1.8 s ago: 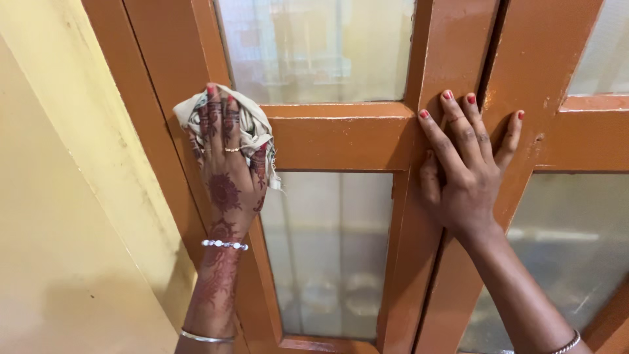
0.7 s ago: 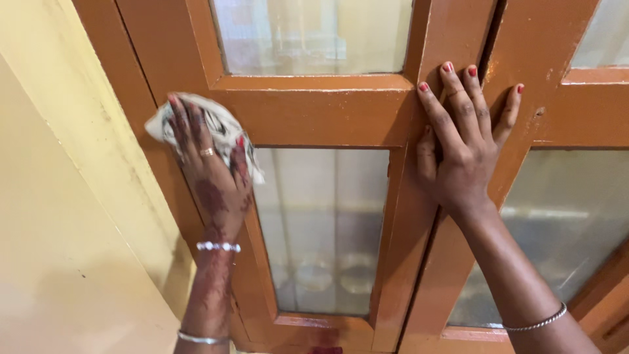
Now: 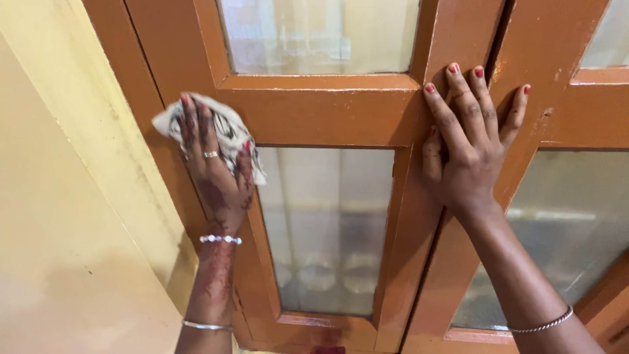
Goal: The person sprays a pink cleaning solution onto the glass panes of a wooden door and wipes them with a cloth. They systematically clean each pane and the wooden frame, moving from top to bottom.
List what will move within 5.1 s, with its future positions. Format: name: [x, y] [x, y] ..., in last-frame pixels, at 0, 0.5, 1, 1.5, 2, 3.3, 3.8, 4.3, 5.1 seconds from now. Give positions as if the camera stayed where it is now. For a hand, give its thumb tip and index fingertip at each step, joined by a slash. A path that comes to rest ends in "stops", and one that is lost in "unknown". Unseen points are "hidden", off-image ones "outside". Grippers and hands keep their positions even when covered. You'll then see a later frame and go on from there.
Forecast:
off-white cleaning cloth: [212, 133] [224, 155] [352, 120] [366, 193] [327, 236] [381, 340] [385, 353] [386, 343] [441, 296]
pink spray bottle: [328, 350] [328, 350] [328, 350] [328, 350] [328, 350] [328, 350] outside outside [318, 322]
left hand: [242, 143]/[203, 105] [258, 158]/[216, 123] [386, 148]/[370, 97] [376, 218]/[382, 176] [336, 248]/[324, 219] [323, 353]/[289, 311] outside/[312, 336] outside/[321, 342] [323, 282]/[333, 272]
right hand: [439, 131]/[429, 87] [417, 137]/[430, 85] [418, 137]/[429, 85] [422, 182]/[416, 137] [382, 250]/[372, 217] [381, 349]/[382, 322] outside/[385, 335] [387, 351]/[388, 326] [442, 302]/[444, 273]

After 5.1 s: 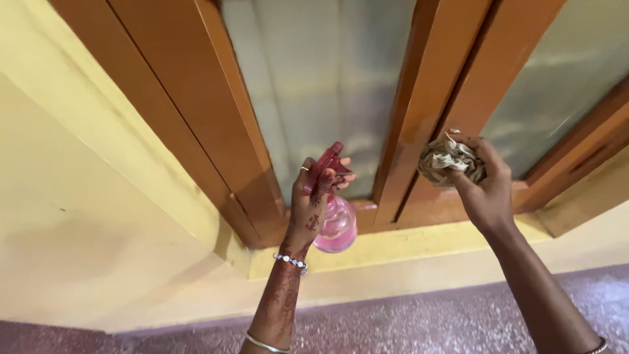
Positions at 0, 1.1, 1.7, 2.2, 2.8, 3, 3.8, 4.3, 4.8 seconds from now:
off-white cleaning cloth: [449, 162] outside hidden outside hidden hidden hidden hidden hidden
pink spray bottle: [333, 208] outside outside outside hidden hidden hidden hidden hidden
left hand: [328, 170]/[335, 160] outside outside unknown

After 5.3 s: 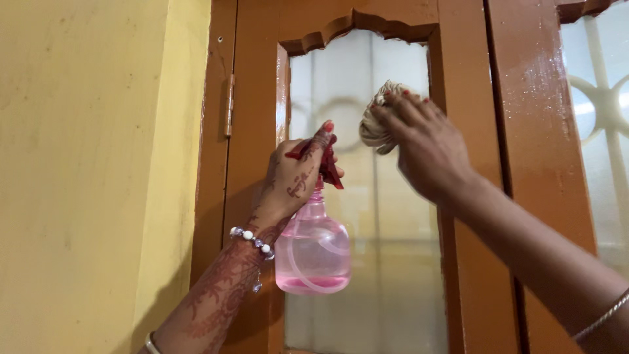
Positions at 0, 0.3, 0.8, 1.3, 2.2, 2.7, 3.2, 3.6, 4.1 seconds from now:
off-white cleaning cloth: [386, 118] [359, 212] [398, 130] [329, 210] [387, 97] [381, 71] [312, 85] [319, 68] [354, 53]
pink spray bottle: [312, 230] [315, 239] [277, 255] [287, 221] [310, 150] [299, 138] [289, 122] [286, 122] [280, 142]
left hand: [329, 130]/[335, 154] [320, 135]/[329, 157] [296, 149]/[306, 171] [301, 127]/[313, 146] [330, 56]/[334, 88] [306, 41]/[314, 75] [294, 17]/[292, 67] [287, 18]/[302, 54] [283, 35]/[301, 63]
right hand: [406, 134]/[377, 103] [372, 243]/[331, 227] [411, 150]/[384, 129] [329, 257]/[312, 249] [388, 127]/[376, 94] [370, 96]/[368, 61] [306, 107]/[294, 81] [334, 88]/[316, 64] [359, 78]/[352, 41]

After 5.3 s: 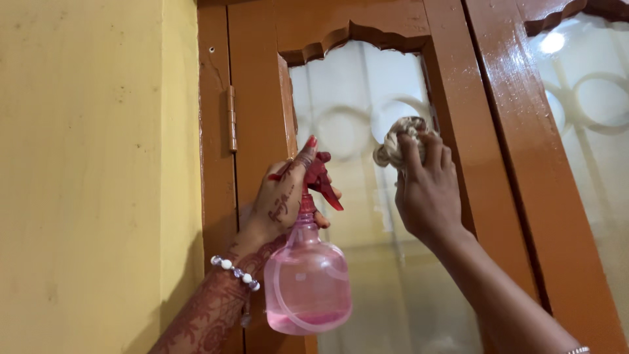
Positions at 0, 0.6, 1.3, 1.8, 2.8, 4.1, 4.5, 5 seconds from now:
off-white cleaning cloth: [405, 143] [418, 240] [373, 250] [355, 196] [346, 246] [476, 322] [482, 287] [488, 340]
pink spray bottle: [308, 260] [298, 305] [292, 330] [280, 353] outside outside outside outside
left hand: [314, 139]/[331, 161] [310, 182]/[325, 202] [297, 211]/[316, 226] [289, 231]/[310, 244] [294, 257]/[309, 270] [325, 300]/[328, 315] [333, 288]/[339, 299] [334, 299]/[339, 313]
right hand: [405, 170]/[402, 135] [413, 272]/[414, 232] [368, 294]/[354, 250] [362, 226]/[339, 196] [361, 273]/[324, 244] [464, 353]/[453, 341] [473, 315]/[458, 290] [487, 353]/[457, 335]

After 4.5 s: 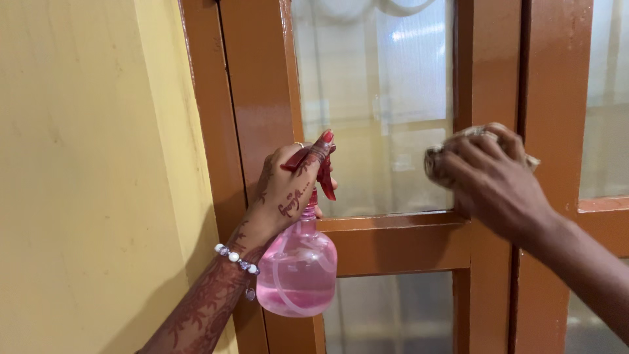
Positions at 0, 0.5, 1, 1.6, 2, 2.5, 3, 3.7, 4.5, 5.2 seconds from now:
off-white cleaning cloth: [464, 154] [459, 197] [408, 226] [463, 231] [461, 237] [404, 238] [400, 237] [366, 226] [445, 228] [375, 263]
pink spray bottle: [298, 246] [299, 258] [303, 281] [304, 306] [313, 331] [295, 315] [293, 302] [284, 305] [285, 310] [293, 345]
left hand: [326, 146]/[332, 161] [327, 155]/[331, 173] [327, 180]/[339, 195] [350, 216]/[354, 233] [375, 240]/[358, 276] [315, 216]/[323, 232] [292, 205]/[308, 213] [279, 212]/[293, 214] [283, 218]/[298, 227] [319, 246]/[323, 265]
right hand: [451, 179]/[442, 159] [455, 206]/[433, 195] [404, 224]/[388, 208] [460, 229]/[447, 206] [460, 237]/[446, 203] [406, 238]/[387, 208] [412, 292]/[387, 228] [392, 261]/[352, 221] [463, 248]/[439, 220] [402, 291]/[359, 275]

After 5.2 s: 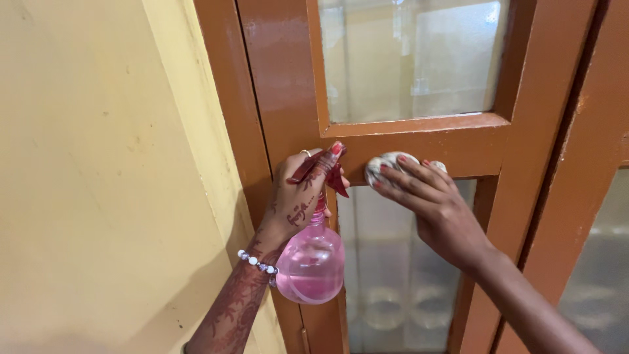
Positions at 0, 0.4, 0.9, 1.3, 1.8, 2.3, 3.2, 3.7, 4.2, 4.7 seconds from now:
off-white cleaning cloth: [395, 170] [428, 141] [379, 177] [441, 133] [360, 139] [484, 145] [457, 161] [510, 163] [495, 220] [534, 190]
pink spray bottle: [311, 244] [293, 240] [293, 239] [309, 230] [303, 226] [322, 223] [400, 250] [423, 261] [432, 264] [456, 278]
left hand: [336, 150]/[340, 172] [303, 147]/[317, 158] [296, 143]/[312, 152] [306, 152]/[321, 155] [297, 138]/[312, 138] [323, 138]/[335, 139] [407, 165]/[408, 175] [440, 182]/[438, 185] [445, 192]/[443, 190] [482, 211]/[466, 195]
right hand: [421, 198]/[377, 182] [439, 172]/[418, 134] [416, 209]/[366, 188] [449, 153]/[430, 116] [373, 167]/[350, 126] [492, 162]/[483, 114] [461, 194]/[448, 158] [523, 180]/[508, 142] [510, 242]/[484, 213] [545, 206]/[537, 170]

